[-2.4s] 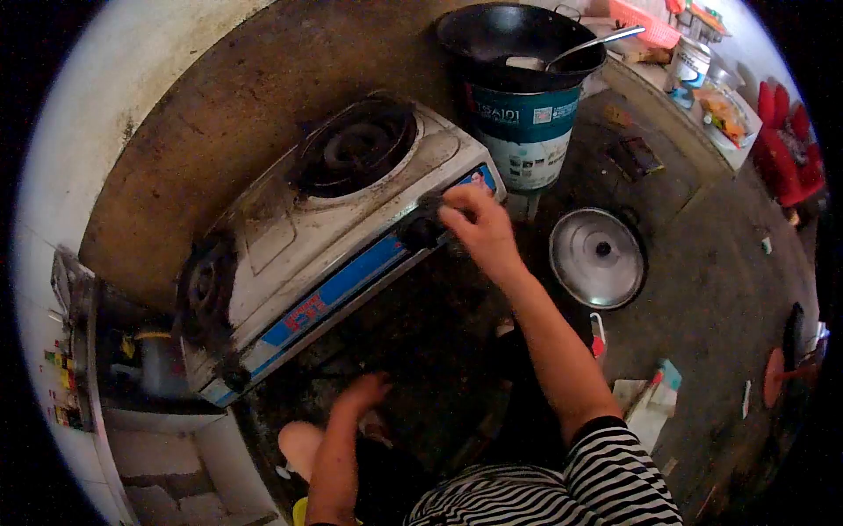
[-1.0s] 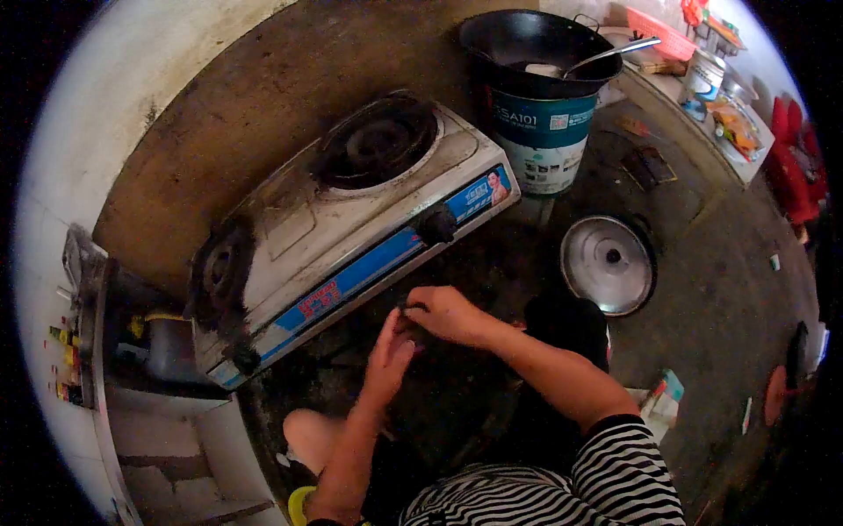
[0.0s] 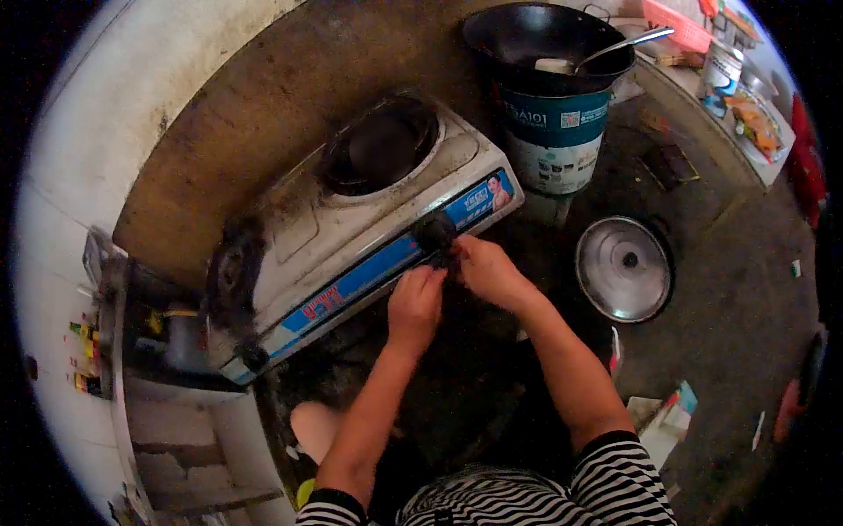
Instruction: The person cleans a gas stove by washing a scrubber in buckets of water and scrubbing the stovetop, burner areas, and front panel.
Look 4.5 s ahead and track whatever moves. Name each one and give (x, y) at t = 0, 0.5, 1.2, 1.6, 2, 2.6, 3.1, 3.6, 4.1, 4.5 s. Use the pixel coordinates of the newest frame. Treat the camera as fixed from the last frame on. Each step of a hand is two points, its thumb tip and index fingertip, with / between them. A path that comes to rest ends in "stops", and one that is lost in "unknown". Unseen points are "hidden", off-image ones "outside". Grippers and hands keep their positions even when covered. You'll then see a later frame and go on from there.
steel wool scrubber: (439, 263) (447, 234) (441, 228) (434, 270) (446, 234) (451, 240) (446, 245) (440, 239) (444, 257) (444, 231)
left hand: (436, 282)/(441, 271) (439, 252)/(444, 238) (436, 239)/(429, 232) (429, 279)/(430, 265) (438, 252)/(442, 237) (437, 248)/(441, 234) (435, 256)/(438, 242) (423, 246)/(428, 230) (436, 276)/(440, 261) (438, 246)/(441, 226)
right hand: (461, 258)/(454, 249) (466, 259)/(462, 251) (469, 258)/(466, 250) (470, 257)/(471, 249) (462, 259)/(461, 252) (456, 268)/(454, 265) (449, 271)/(448, 265) (448, 272)/(446, 270) (460, 262)/(457, 253) (463, 259)/(463, 255)

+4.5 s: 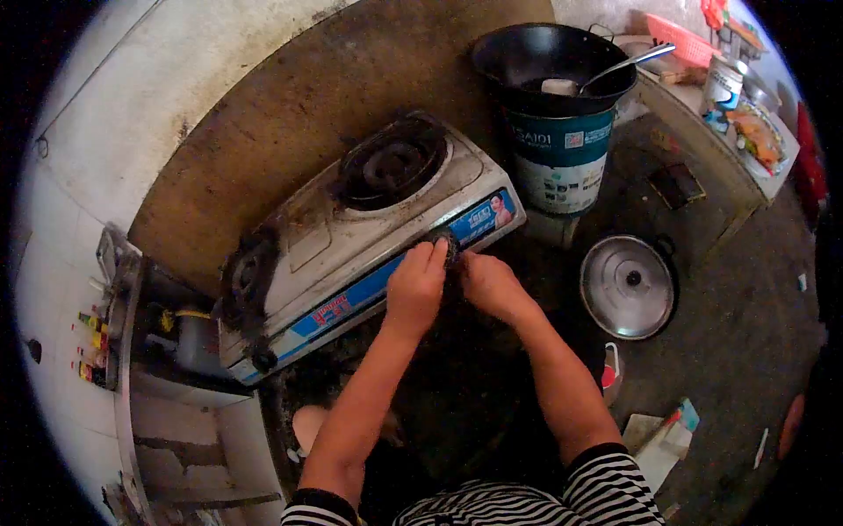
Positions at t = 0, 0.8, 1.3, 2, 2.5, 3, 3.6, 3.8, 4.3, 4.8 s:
steel wool scrubber: (447, 246) (443, 257) (441, 286) (424, 259) (411, 264) (437, 250) (428, 255) (441, 256) (456, 234) (435, 235)
left hand: (440, 260)/(443, 241) (434, 286)/(442, 263) (439, 302)/(444, 286) (431, 259)/(422, 254) (419, 261)/(409, 253) (442, 275)/(436, 263) (432, 259)/(424, 251) (439, 282)/(435, 269) (441, 229)/(452, 223) (415, 247)/(425, 237)

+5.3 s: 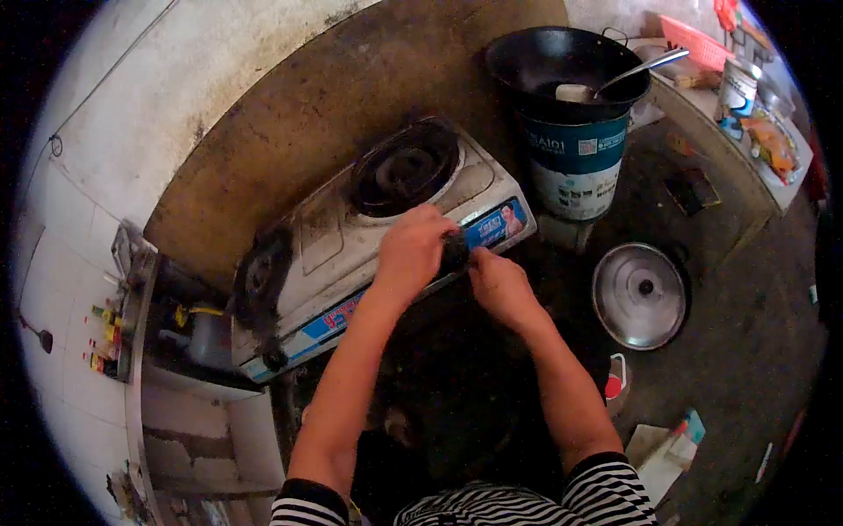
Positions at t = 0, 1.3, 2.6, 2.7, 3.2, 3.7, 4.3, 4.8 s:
steel wool scrubber: (453, 243) (460, 241) (424, 280) (413, 284) (456, 246) (420, 291) (472, 229) (404, 262)
left hand: (435, 240)/(447, 232) (443, 241)/(450, 237) (409, 281)/(420, 271) (403, 288)/(413, 278) (439, 246)/(447, 241) (416, 297)/(418, 280) (378, 298)/(355, 268) (373, 295)/(346, 267)
right hand: (476, 268)/(478, 265) (476, 269)/(477, 260) (487, 265)/(490, 256) (485, 268)/(488, 258) (482, 266)/(486, 257) (439, 301)/(442, 272) (482, 242)/(471, 227) (426, 253)/(405, 247)

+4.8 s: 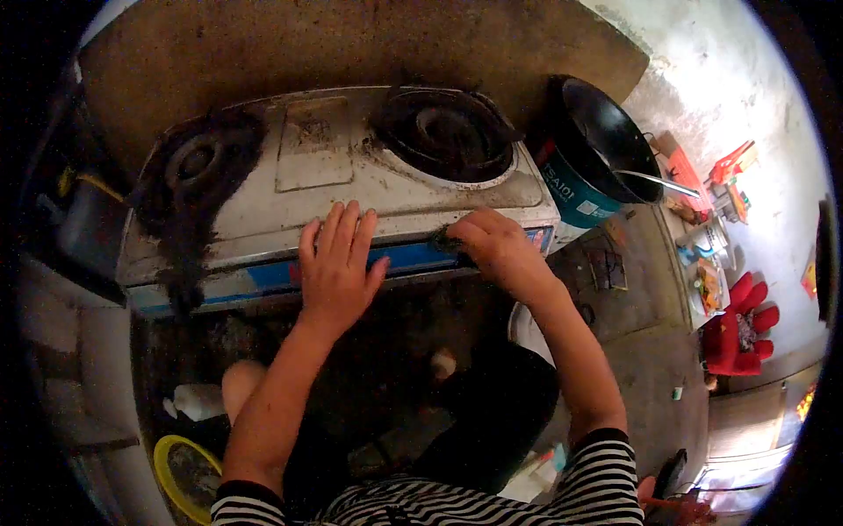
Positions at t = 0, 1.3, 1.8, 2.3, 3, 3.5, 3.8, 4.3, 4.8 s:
steel wool scrubber: (447, 242) (488, 233) (473, 235) (451, 243) (465, 240) (465, 236) (506, 259) (502, 247) (469, 287)
left hand: (379, 262)/(371, 215) (373, 264)/(368, 220) (369, 262)/(366, 219) (364, 264)/(363, 221) stops
right hand: (476, 245)/(463, 229) (498, 244)/(488, 233) (492, 242)/(481, 233) (479, 245)/(466, 239) (493, 241)/(484, 235) (491, 242)/(480, 234) (519, 261)/(512, 252) (503, 248)/(506, 235) (474, 289)/(479, 278)

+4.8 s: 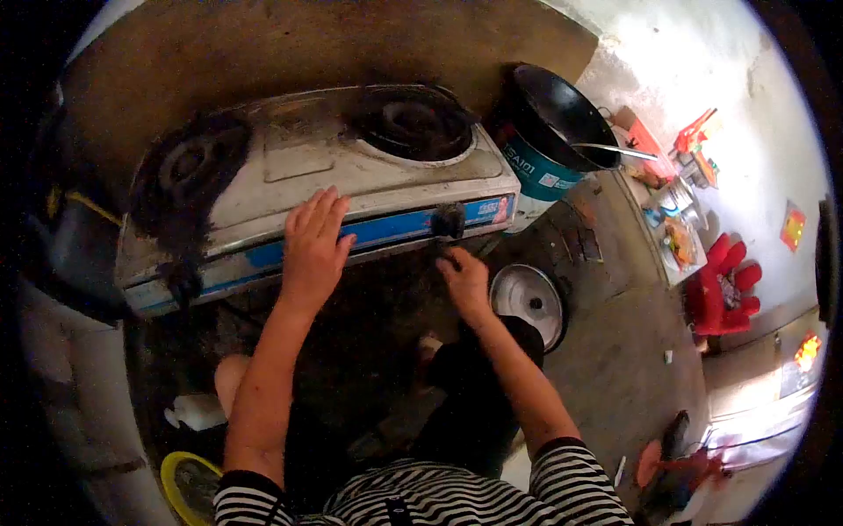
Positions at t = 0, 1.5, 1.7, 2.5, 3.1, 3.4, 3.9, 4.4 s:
steel wool scrubber: (444, 254) (387, 267) (496, 251) (502, 226) (517, 172) (489, 167) (481, 138) (477, 145)
right hand: (449, 256)/(453, 245) (401, 272)/(403, 262) (470, 250)/(479, 247) (509, 232)/(517, 232) (525, 186)/(529, 177) (495, 177)/(494, 169) (482, 149)/(481, 143) (483, 151)/(479, 146)

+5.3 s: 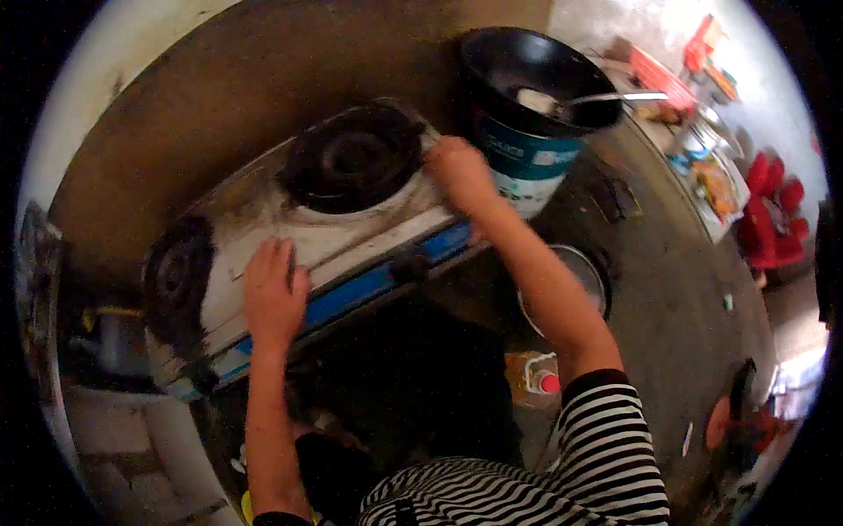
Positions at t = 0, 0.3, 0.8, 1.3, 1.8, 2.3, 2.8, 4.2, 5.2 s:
steel wool scrubber: (427, 158) (424, 174) (583, 335) hidden hidden hidden hidden (497, 223) (308, 220)
cooking oil jug with red cap: (532, 379) (532, 379) (532, 379) (543, 379) (569, 410) (604, 456) (609, 503) hidden hidden
left hand: (299, 273)/(287, 246) (304, 270)/(291, 243) (299, 270)/(292, 242) (303, 267)/(296, 241) (300, 266)/(293, 240) (284, 257)/(281, 233) (284, 258)/(280, 234) (294, 275)/(284, 253) (275, 331)/(265, 309)
right hand: (427, 173)/(427, 173) (425, 186)/(425, 183) (568, 335)/(577, 326) (555, 366)/(553, 358) (584, 417)/(586, 422) (629, 485)/(629, 488) (623, 525)/outside (493, 240)/(497, 212) (319, 225)/(307, 218)

